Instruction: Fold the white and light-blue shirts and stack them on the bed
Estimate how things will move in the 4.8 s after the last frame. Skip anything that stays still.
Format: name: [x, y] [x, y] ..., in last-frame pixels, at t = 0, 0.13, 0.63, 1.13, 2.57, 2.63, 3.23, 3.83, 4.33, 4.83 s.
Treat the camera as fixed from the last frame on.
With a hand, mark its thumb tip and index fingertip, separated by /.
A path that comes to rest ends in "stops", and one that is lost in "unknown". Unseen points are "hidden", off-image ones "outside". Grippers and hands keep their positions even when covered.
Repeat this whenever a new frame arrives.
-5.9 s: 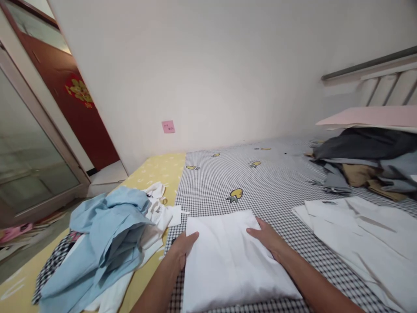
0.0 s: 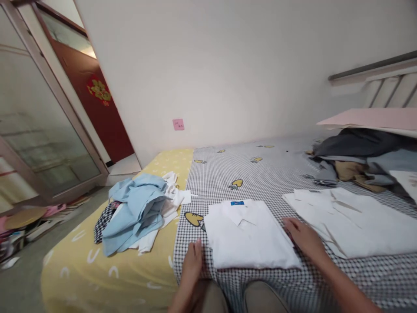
left hand: [201, 239]/[204, 251] [200, 227]/[206, 240] [217, 213]/[216, 217] unknown
right hand: [283, 222]/[280, 222] [283, 219]/[279, 220] [281, 223]/[278, 225] [280, 221]/[277, 225] [247, 217]/[247, 206] [248, 218]/[248, 207] [252, 213]/[251, 203] [247, 263]/[235, 238] [279, 264]/[271, 240] [305, 271]/[309, 263]

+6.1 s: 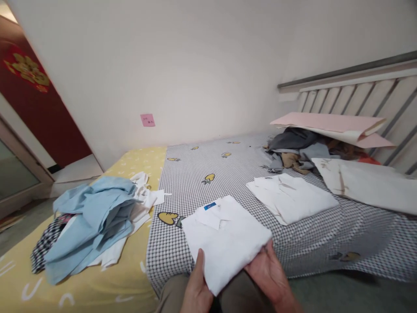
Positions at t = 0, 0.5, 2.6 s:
white collared shirt with blue label: [225, 239] [222, 239] [286, 187]
left hand: [200, 250]/[214, 248] [204, 240]/[208, 243] [208, 210]/[206, 210]
right hand: [270, 237]/[249, 232] [244, 213]/[240, 214] [296, 214]/[279, 198]

